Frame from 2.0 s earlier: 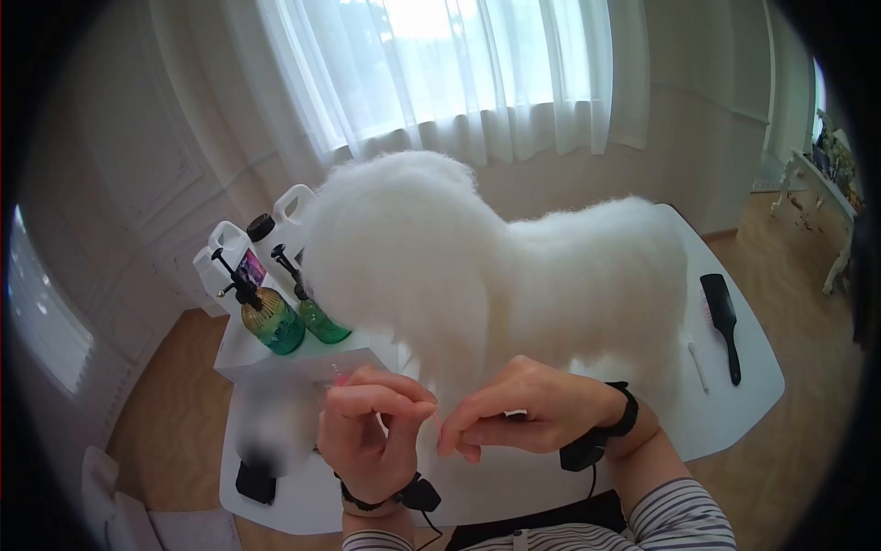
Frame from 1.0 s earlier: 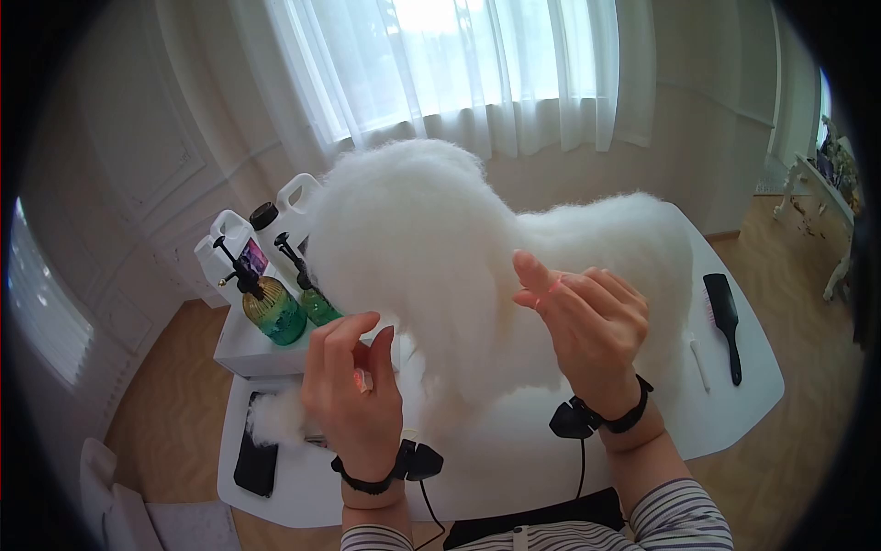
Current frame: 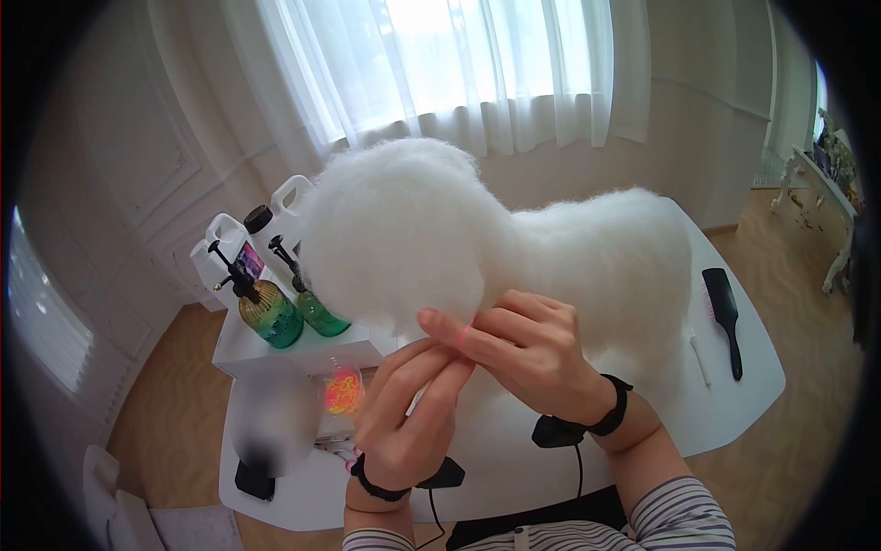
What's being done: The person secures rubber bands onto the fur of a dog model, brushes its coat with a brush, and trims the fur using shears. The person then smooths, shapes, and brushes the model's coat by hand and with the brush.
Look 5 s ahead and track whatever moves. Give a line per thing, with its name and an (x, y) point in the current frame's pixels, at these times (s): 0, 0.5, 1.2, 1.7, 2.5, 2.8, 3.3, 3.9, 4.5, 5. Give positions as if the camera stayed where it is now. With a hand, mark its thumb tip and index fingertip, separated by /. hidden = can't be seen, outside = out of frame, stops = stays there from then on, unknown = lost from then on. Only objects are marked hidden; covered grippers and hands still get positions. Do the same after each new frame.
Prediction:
pink rubber band: (465, 335) (494, 329) (489, 344) (496, 319) (491, 333) (454, 323) hidden hidden hidden (407, 352)
left hand: (445, 373)/(462, 351) (429, 336)/(433, 303) (449, 349)/(446, 343) (417, 348)/(420, 332) (449, 351)/(449, 344) (438, 364)/(434, 351) (395, 354)/(417, 331) (410, 352)/(436, 339) (416, 366)/(415, 372) (409, 389)/(407, 377)
right hand: (471, 343)/(445, 316) (488, 334)/(475, 316) (481, 352)/(465, 332) (489, 343)/(473, 311) (481, 354)/(456, 317) (447, 346)/(421, 319) (442, 346)/(430, 333) (441, 353)/(441, 349) (480, 302)/(461, 297) (479, 306)/(486, 299)

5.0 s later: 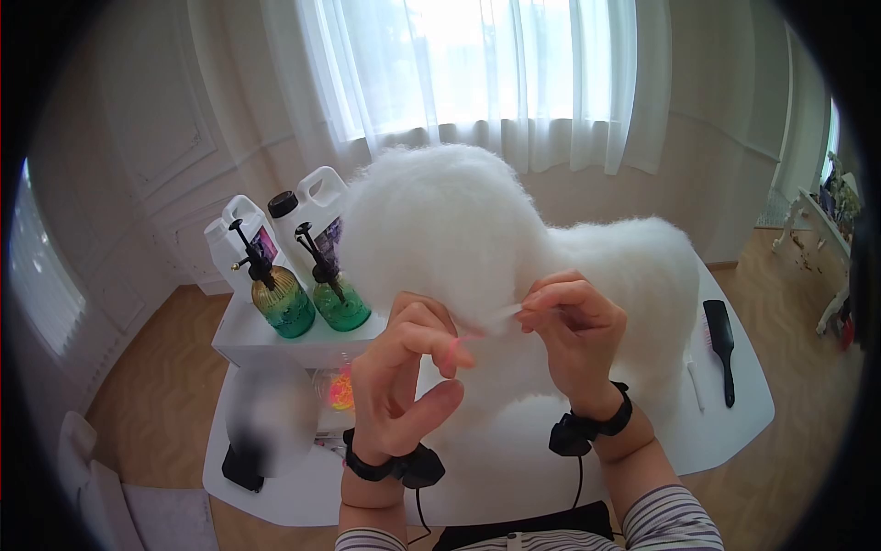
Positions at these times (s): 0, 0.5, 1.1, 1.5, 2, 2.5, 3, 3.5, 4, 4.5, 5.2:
pink rubber band: (456, 346) (464, 345) (485, 338) (498, 334) (501, 313) (517, 316) (520, 314) (523, 313) (519, 314) (500, 323) (474, 304)
left hand: (450, 383)/(458, 369) (462, 335)/(459, 294) (477, 339)/(495, 316) (475, 338)/(482, 302) (465, 338)/(483, 331) (464, 358)/(456, 351) (481, 326)/(456, 321) (489, 334)/(482, 327) (493, 341)/(503, 333) (499, 345)/(502, 337) (488, 353)/(504, 339)
right hand: (517, 310)/(527, 303) (525, 309)/(538, 309) (527, 409)/(561, 401) (503, 343)/(522, 330) (520, 310)/(532, 302) (524, 320)/(538, 316) (488, 340)/(494, 335) (553, 306)/(561, 292) (528, 313)/(525, 299) (513, 330)/(508, 327) (475, 307)/(508, 308)

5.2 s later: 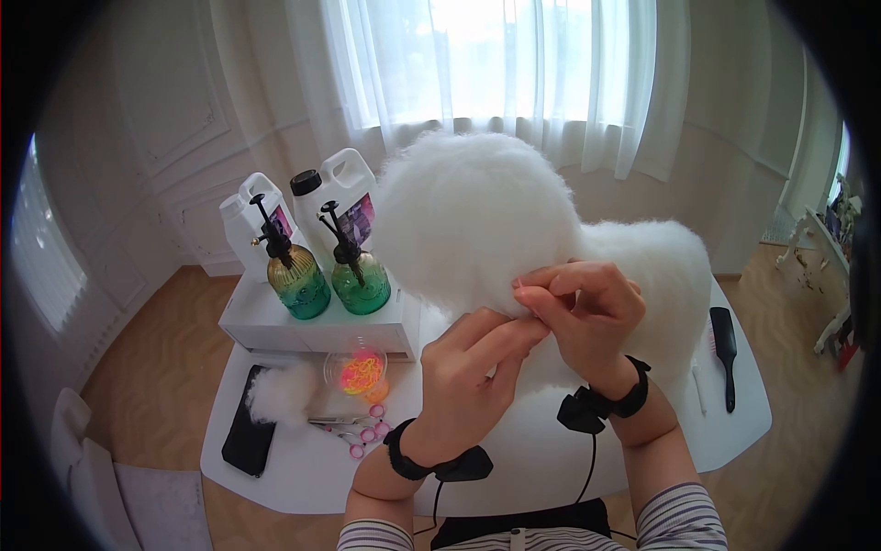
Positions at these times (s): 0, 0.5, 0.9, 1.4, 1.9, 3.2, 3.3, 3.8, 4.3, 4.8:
pink rubber band: (518, 285) (534, 301) (522, 317) (516, 315) (511, 314) (504, 315) (504, 315) (523, 313) stops
left hand: (522, 337)/(542, 322) (516, 327)/(523, 309) (495, 329)/(494, 314) (503, 355)/(502, 335) (492, 325)/(490, 315) (495, 314)/(485, 313) (491, 312)/(478, 312) (488, 319)/(477, 321) (516, 327)/(490, 320) (251, 419)/(239, 395)
right hand: (517, 289)/(550, 292) (517, 311)/(514, 304) (519, 341)/(517, 294) (520, 327)/(501, 303) (517, 322)/(511, 325) (516, 317)/(513, 313) (520, 311)/(514, 306) (545, 365)/(571, 343) (509, 399)/(517, 389) (473, 445)/(469, 434)

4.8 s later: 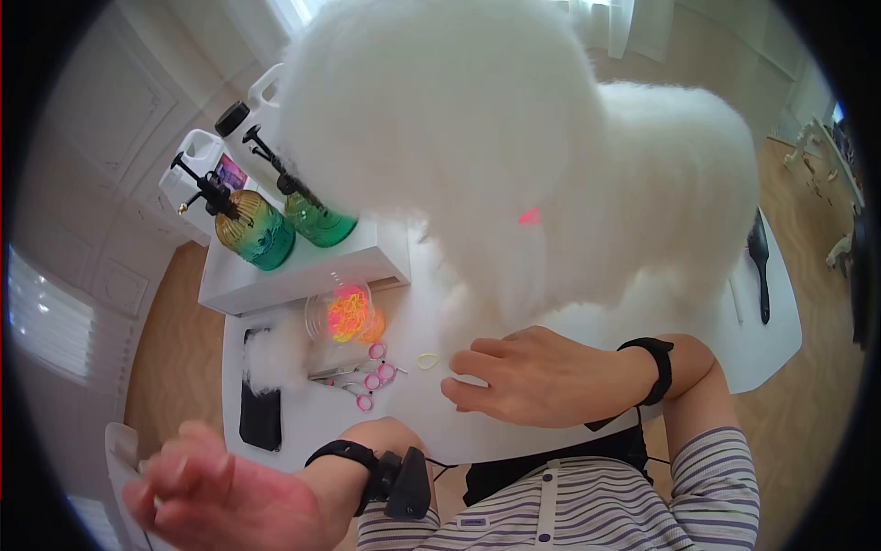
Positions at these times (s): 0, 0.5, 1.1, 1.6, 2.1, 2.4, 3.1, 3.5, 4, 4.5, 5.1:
yellow rubber band: (428, 361) hidden hidden (565, 328) (558, 323) (554, 346) (567, 275) (560, 255) (547, 286) (566, 298) (520, 277)
left hand: (160, 479)/(144, 448) (129, 465)/(147, 463) (293, 331)/(269, 342) (569, 342)/(583, 299) (563, 332)/(576, 309) (516, 318)/(530, 311) (496, 306)/(476, 296) (523, 285)/(516, 273) (504, 331)/(504, 319) (515, 274)/(527, 261) (503, 305)/(495, 307)
right hand: (485, 399)/(477, 389) (437, 366)/(429, 360) (461, 415)/(446, 405) (587, 367)/(617, 335) (594, 334)/(622, 292) (634, 352)/(586, 317) (564, 301)/(542, 289) (555, 262)/(526, 253) (540, 286)/(512, 291) (562, 293)/(517, 274) (561, 272)/(562, 256)

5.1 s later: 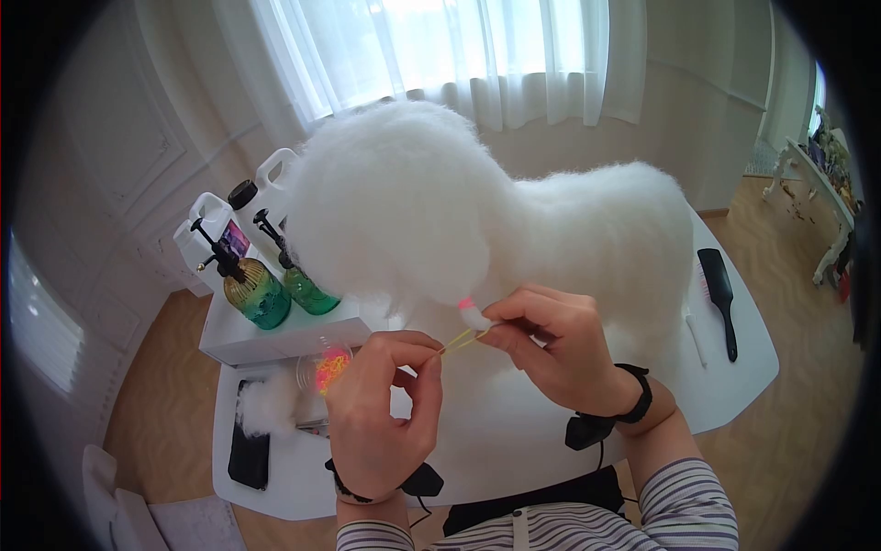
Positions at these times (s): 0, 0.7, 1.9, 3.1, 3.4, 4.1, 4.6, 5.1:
yellow rubber band: (458, 342) (478, 334) (476, 369) (471, 324) (470, 326) (476, 339) (492, 321) (504, 309)
left hand: (436, 360)/(428, 360) (439, 370)/(455, 340) (506, 374)/(487, 356) (469, 338)/(477, 308) (467, 342)/(466, 319) (465, 347)/(470, 337) (448, 339)/(455, 337) (458, 349)/(484, 341)
right hand: (480, 337)/(483, 325) (487, 332)/(491, 324) (480, 346)/(477, 334) (491, 340)/(496, 331) (490, 355)/(512, 344) (490, 352)/(514, 339) (506, 324)/(524, 323) (517, 308)/(514, 300)

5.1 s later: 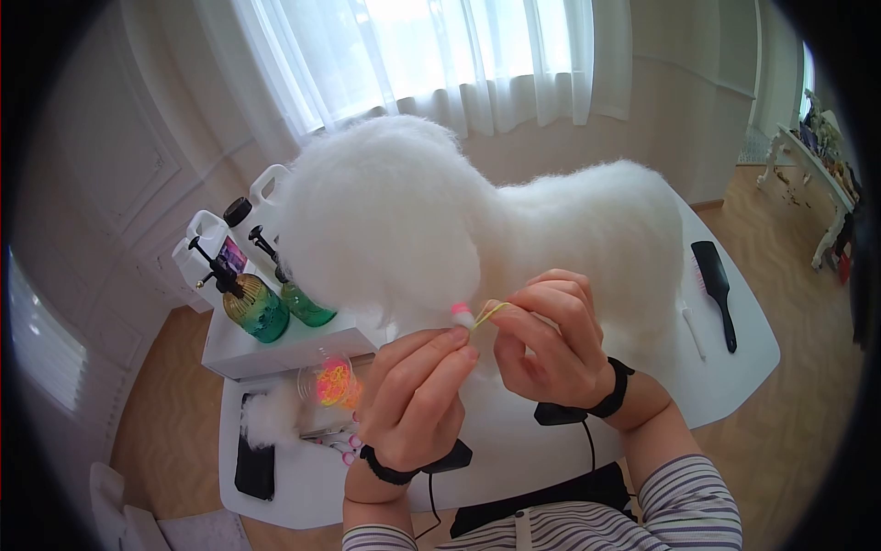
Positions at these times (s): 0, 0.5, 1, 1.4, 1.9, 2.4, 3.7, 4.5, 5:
yellow rubber band: (487, 314) (473, 325) (491, 291) (450, 329) (414, 327) (441, 349) (445, 336) (451, 337) (455, 339)
left hand: (445, 354)/(467, 345) (432, 353)/(447, 342) (443, 352)/(459, 340) (419, 350)/(422, 343) (426, 354)/(416, 348) (439, 364)/(427, 353) (441, 340)/(433, 330) (442, 327)/(427, 316) (329, 316)/(278, 289)
right hand: (501, 312)/(496, 305) (483, 332)/(491, 322) (506, 268)/(510, 245) (438, 327)/(450, 288) (431, 336)/(424, 318) (462, 345)/(454, 340) (464, 335)/(463, 316) (470, 335)/(464, 319) (495, 292)/(528, 192)

